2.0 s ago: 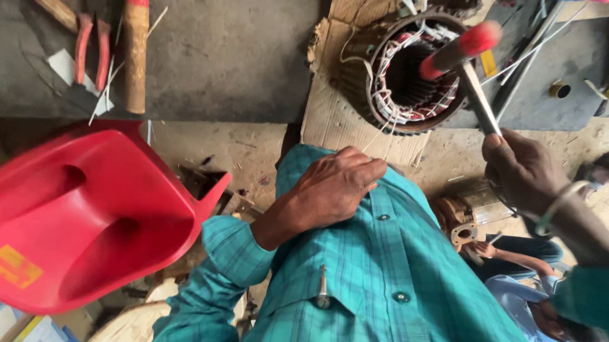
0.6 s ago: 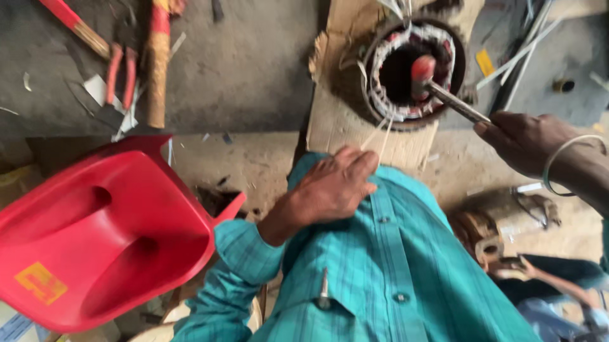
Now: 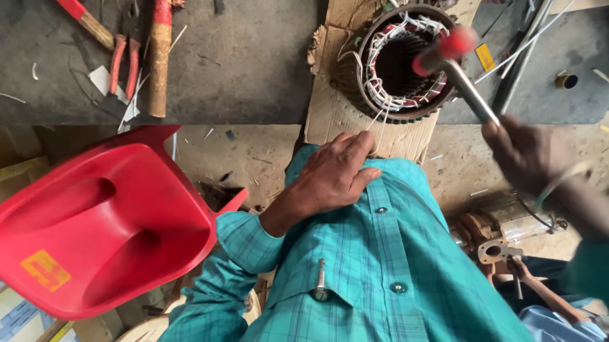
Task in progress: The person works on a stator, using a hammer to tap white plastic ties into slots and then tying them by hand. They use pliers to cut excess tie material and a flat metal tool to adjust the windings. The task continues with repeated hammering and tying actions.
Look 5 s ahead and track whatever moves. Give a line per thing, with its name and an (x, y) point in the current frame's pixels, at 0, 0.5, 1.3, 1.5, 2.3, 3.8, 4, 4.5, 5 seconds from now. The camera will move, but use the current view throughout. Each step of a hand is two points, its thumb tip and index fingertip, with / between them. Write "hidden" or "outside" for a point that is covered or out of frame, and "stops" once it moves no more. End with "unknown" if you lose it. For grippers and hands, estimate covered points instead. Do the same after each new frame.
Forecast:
red-faced mallet with metal shaft: (473, 97) (440, 151) (471, 101) (460, 112) (515, 64) (527, 82) stops
white tying cord: (379, 121) (386, 133) (387, 131) (384, 131) (401, 139) (429, 86) (429, 85) (427, 80) (440, 85)
left hand: (378, 172)/(369, 151) (392, 167)/(378, 148) (393, 179)/(392, 155) (392, 174)/(386, 156) (412, 204)/(420, 168) (377, 103)/(370, 106) (386, 104)/(380, 105) (380, 96)/(372, 85) (386, 103)/(377, 89)
right hand: (486, 124)/(492, 137) (437, 161)/(437, 167) (468, 137)/(467, 164) (470, 136)/(468, 160) (509, 97)/(513, 98) (379, 122)/(402, 99) (387, 118)/(402, 97) (389, 121)/(406, 99) (386, 121)/(400, 100)

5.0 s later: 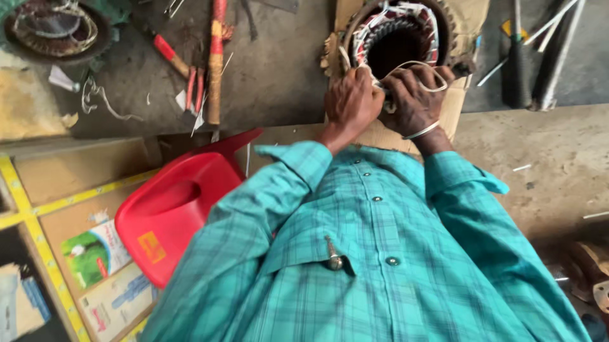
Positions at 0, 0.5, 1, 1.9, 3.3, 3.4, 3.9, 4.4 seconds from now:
left hand: (370, 93)/(359, 82) (360, 93)/(357, 95) (361, 89)/(357, 94) (368, 90)/(358, 86) (377, 87)/(366, 89) (375, 73)/(365, 74) (355, 77)/(360, 61) (354, 87)/(349, 86)
right hand: (369, 108)/(373, 86) (364, 110)/(376, 85) (367, 111)/(380, 85) stops

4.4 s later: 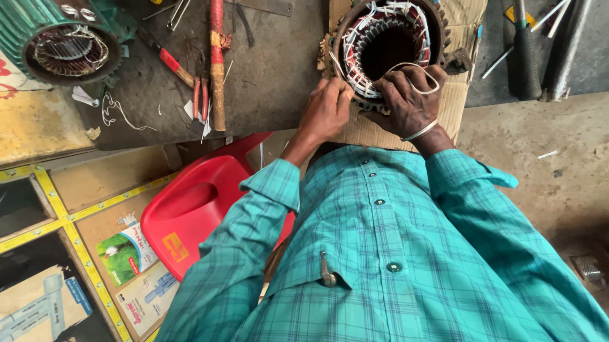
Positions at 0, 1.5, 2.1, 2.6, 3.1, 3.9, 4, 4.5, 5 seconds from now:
white tying cord: (407, 65) (396, 67) (399, 74) (399, 71) (403, 72) (398, 61) (399, 61) (406, 60) (406, 61)
left hand: (350, 84)/(345, 84) (352, 96)/(350, 93) (358, 99)/(348, 98) (353, 98)/(347, 97) (366, 96)/(357, 96) (361, 92)/(355, 94) (359, 95)/(353, 97) (354, 88)/(346, 90) (367, 96)/(362, 94)
right hand: (365, 115)/(377, 82) (360, 111)/(370, 86) (363, 108)/(369, 87) (364, 114)/(372, 86) (370, 109)/(374, 89) (371, 109)/(377, 91) (370, 107)/(376, 90) (371, 116)/(380, 91) (377, 113)/(382, 91)

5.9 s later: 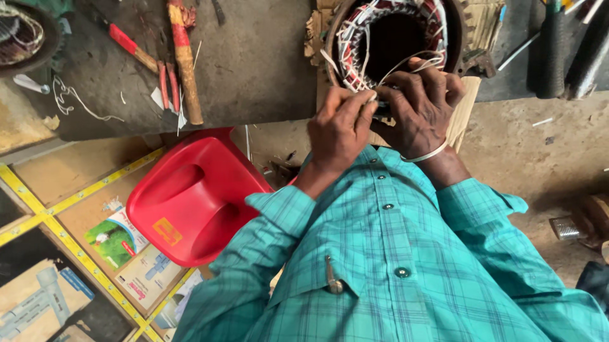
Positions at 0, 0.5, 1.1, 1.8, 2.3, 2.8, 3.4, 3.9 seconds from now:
white tying cord: (404, 63) (347, 132) (371, 95) (362, 69) (354, 75) (344, 109) (220, 198) (298, 103)
left hand: (376, 103)/(368, 94) (331, 170)/(327, 180) (445, 21)/(428, 26) (303, 66)/(304, 37) (319, 66)/(328, 66) (328, 137)/(323, 134) (224, 211)/(223, 216) (228, 165)/(228, 172)
right hand: (368, 118)/(381, 92) (364, 118)/(381, 90) (361, 137)/(367, 109) (360, 129)/(369, 106) (362, 128)/(372, 100) (356, 129)/(372, 99) (363, 117)/(370, 91) (354, 125)/(365, 97)

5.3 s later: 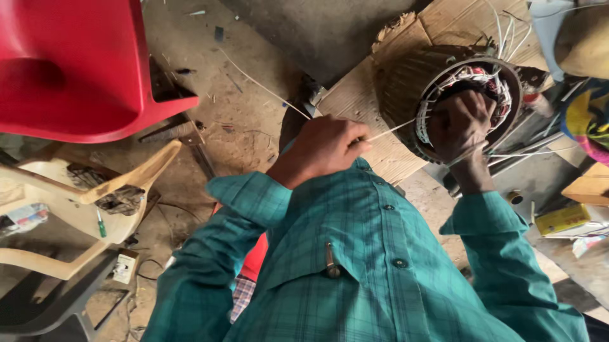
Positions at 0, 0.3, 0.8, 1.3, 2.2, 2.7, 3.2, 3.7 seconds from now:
white tying cord: (388, 132) (391, 136) (393, 123) (438, 121) (374, 121) (437, 121) (424, 121) (434, 113)
left hand: (368, 146)/(359, 142) (375, 150)/(367, 143) (393, 85)/(388, 90) (416, 51)/(402, 53) (443, 133)/(423, 141) (424, 182)/(422, 170) (418, 120)/(456, 103) (419, 130)/(417, 129)
right hand: (435, 117)/(436, 115) (431, 151)/(432, 141) (404, 148)/(409, 140) (483, 147)/(481, 144) (512, 93)/(491, 127) (452, 135)/(435, 129) (424, 140)/(407, 161) (507, 169)/(501, 167)

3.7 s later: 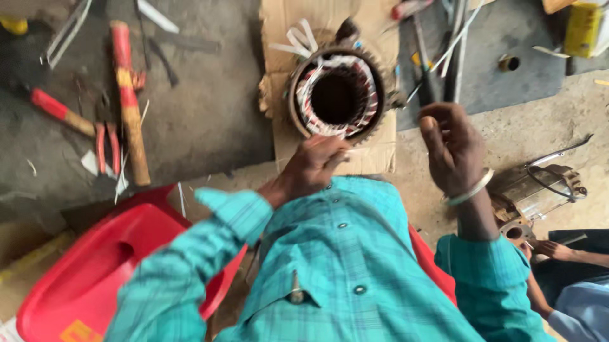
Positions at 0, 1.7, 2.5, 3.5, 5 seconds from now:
red-faced mallet with metal shaft: (423, 62) (371, 150) (355, 163) (407, 99) (396, 97)
white tying cord: (344, 136) hidden (348, 102) (352, 94) (345, 93)
left hand: (344, 155)/(343, 155) (358, 62)/(355, 81) (328, 72)/(336, 91) (335, 73)/(341, 91) (326, 76)/(334, 95)
right hand: (422, 127)/(423, 125) (358, 168)/(347, 177) (354, 169)/(349, 183) (401, 125)/(398, 149) (407, 116)/(421, 136)

